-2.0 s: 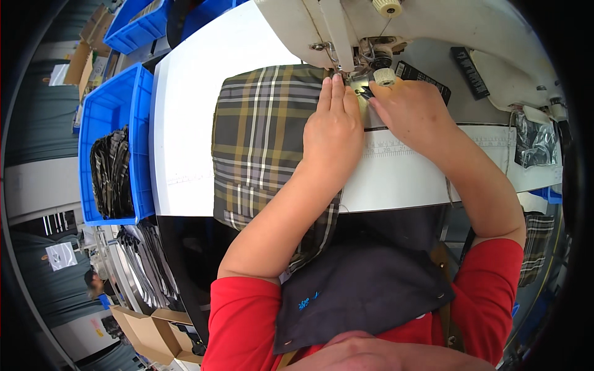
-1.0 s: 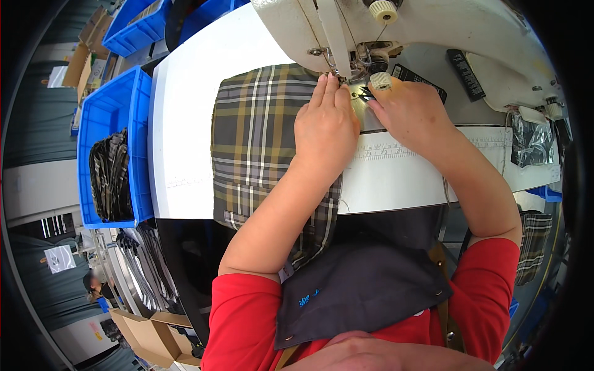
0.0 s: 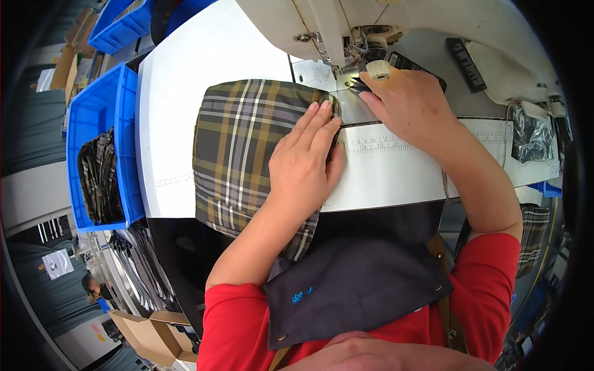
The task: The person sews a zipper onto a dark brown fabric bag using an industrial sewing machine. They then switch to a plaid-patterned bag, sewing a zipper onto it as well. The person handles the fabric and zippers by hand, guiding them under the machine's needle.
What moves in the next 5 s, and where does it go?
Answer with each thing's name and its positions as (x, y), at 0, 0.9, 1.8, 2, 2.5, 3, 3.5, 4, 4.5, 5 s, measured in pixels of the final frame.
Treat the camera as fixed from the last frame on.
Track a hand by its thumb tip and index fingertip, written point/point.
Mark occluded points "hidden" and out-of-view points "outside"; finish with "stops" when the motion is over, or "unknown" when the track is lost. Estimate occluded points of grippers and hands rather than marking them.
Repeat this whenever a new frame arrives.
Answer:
plaid fabric bag panel: (264, 162) (256, 181) (273, 160) (270, 169) (263, 196) (278, 176) (287, 153) (291, 157) (293, 164) (285, 189)
orange-handled thread snips: (361, 86) (482, 130) (493, 152) stops
left hand: (334, 143)/(336, 122) (290, 153)/(289, 134) (233, 217)/(230, 204) (208, 227)/(208, 222) (211, 117)/(181, 89) (288, 129)/(285, 98) (318, 82)/(317, 57) (229, 148)/(222, 128) (249, 225)/(257, 219) (229, 249)/(248, 238)
right hand: (367, 94)/(381, 91) (478, 126)/(483, 109) (208, 153)/(202, 131) (217, 143)/(218, 125) (334, 196)/(343, 192) (343, 204)/(356, 200) (337, 223)/(353, 218) (342, 218)/(345, 210) (344, 221)/(340, 205) (342, 222)/(339, 203)

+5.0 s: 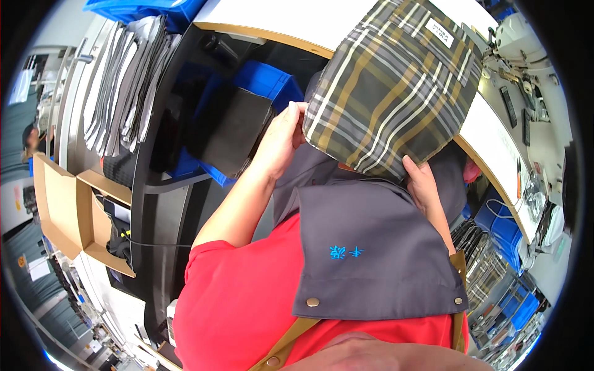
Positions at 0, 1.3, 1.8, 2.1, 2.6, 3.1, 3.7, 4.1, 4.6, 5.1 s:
plaid fabric bag panel: (394, 91) (407, 70) (409, 70) (409, 71) (411, 72) (409, 72) (411, 72) (411, 72) (403, 73) (405, 67)
orange-handled thread snips: (519, 179) (519, 179) (518, 171) (486, 150) (427, 138) (453, 147) (421, 139) (422, 136) (477, 136) (513, 164)
left hand: (296, 103)/(318, 108) (395, 140)/(401, 86) (399, 140)/(404, 85) (404, 144)/(399, 83) (409, 147)/(403, 83) (403, 145)/(398, 86) (404, 140)/(410, 89) (403, 136)/(418, 92) (384, 134)/(381, 88) (274, 133)/(275, 129)
right hand: (404, 156)/(398, 142) (458, 151)/(459, 151) (518, 174)/(520, 173) (487, 158)/(490, 147) (420, 146)/(434, 129) (442, 149)/(454, 134) (417, 150)/(437, 132) (424, 151)/(440, 137) (476, 141)/(487, 133) (510, 158)/(517, 153)

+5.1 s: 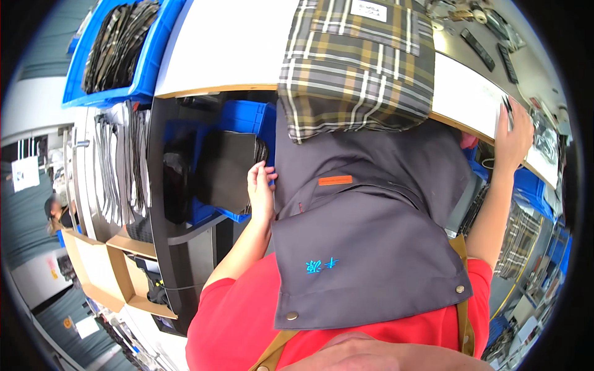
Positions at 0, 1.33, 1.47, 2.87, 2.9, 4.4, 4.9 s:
orange-handled thread snips: (509, 111) (521, 126) stops
wide black care label: hidden hidden hidden (468, 51) (468, 50) (457, 55) (453, 56)
left hand: (262, 166)/(264, 161) (434, 108)/(439, 104) (463, 79)/(460, 85) (457, 40)/(452, 37) (458, 43)/(453, 40) (447, 45)/(445, 49) (445, 48)/(442, 49)
right hand: (502, 107)/(508, 99) (500, 92)/(504, 82) (491, 77)/(492, 68) (476, 66)/(477, 55) (474, 67)/(475, 55) (494, 62)/(494, 53) (503, 67)/(505, 61)

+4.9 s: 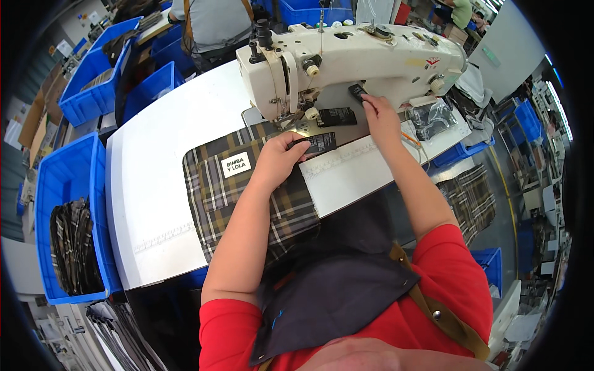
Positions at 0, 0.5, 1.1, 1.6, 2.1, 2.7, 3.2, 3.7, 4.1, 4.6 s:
wide black care label: (316, 144) (317, 142) (306, 138) (305, 150) (306, 144) (308, 143) (307, 145) (309, 146) (307, 150) (306, 151)
narrow black label: (360, 94) (363, 94) (320, 147) (314, 144) (312, 142) (314, 142) (314, 143) (316, 145) (319, 147) (319, 148)
left hand: (307, 145)/(306, 144) (305, 142)/(306, 143) (294, 139)/(296, 138) (302, 147)/(301, 137) (297, 149)/(293, 138) (297, 150)/(295, 141) (296, 150)/(294, 142) (305, 148)/(301, 141) (312, 149)/(310, 145) (313, 150)/(309, 146)
right hand: (364, 103)/(363, 95) (368, 107)/(367, 102) (335, 147)/(328, 135) (326, 137)/(324, 138) (323, 147)/(325, 139) (324, 148)/(325, 139) (326, 147)/(327, 139) (323, 149)/(324, 142) (321, 153)/(321, 145) (321, 154)/(322, 147)

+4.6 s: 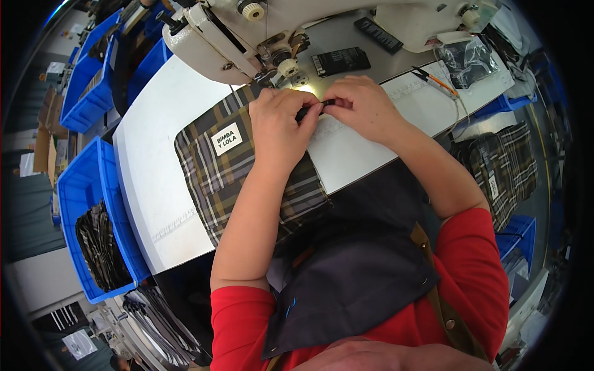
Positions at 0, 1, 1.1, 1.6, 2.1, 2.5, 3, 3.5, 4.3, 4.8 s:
wide black care label: (308, 109) (277, 118) (277, 118) (278, 114) (280, 117) (280, 116) (284, 113) (277, 100) hidden hidden
narrow black label: (325, 103) (279, 117) (278, 117) (280, 114) (282, 116) (282, 115) hidden hidden hidden hidden
left hand: (316, 107)/(310, 103) (270, 115)/(265, 118) (269, 113)/(264, 114) (272, 110)/(266, 112) (274, 112)/(267, 113) (273, 113)/(266, 114) (285, 141)/(284, 115) (280, 125)/(277, 102) (279, 118)/(274, 97) (276, 113)/(275, 95)
right hand: (328, 111)/(329, 101) (307, 168)/(293, 135) (308, 168)/(293, 135) (309, 167)/(297, 134) (310, 166)/(299, 129) (310, 161)/(297, 119) (310, 162)/(299, 120) (303, 149)/(289, 106) (299, 139)/(286, 101) (301, 41)/(313, 66)

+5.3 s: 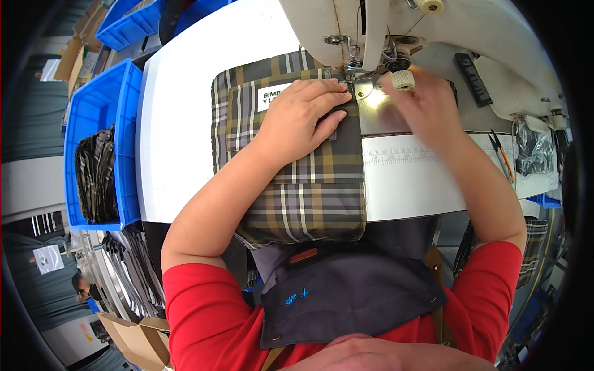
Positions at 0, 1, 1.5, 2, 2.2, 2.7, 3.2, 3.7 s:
plaid fabric bag panel: (292, 153) (296, 150) (299, 146) (301, 148) (295, 153) (271, 174) (263, 182) (323, 197)
wide black care label: hidden hidden hidden hidden (331, 73) (283, 111) hidden hidden
left hand: (339, 113)/(348, 97) (333, 90)/(338, 79) (329, 80)/(333, 65) (329, 76)/(333, 62) (314, 80)/(317, 62) (271, 118)/(270, 99) (210, 125)/(205, 117) (286, 103)/(278, 99)
right hand: (380, 89)/(388, 90) (359, 152)/(360, 109) (360, 147)/(360, 109) (358, 139)/(361, 107) (369, 187)/(372, 167) (341, 218)/(351, 190) (323, 226)/(333, 200) (363, 232)/(359, 225)

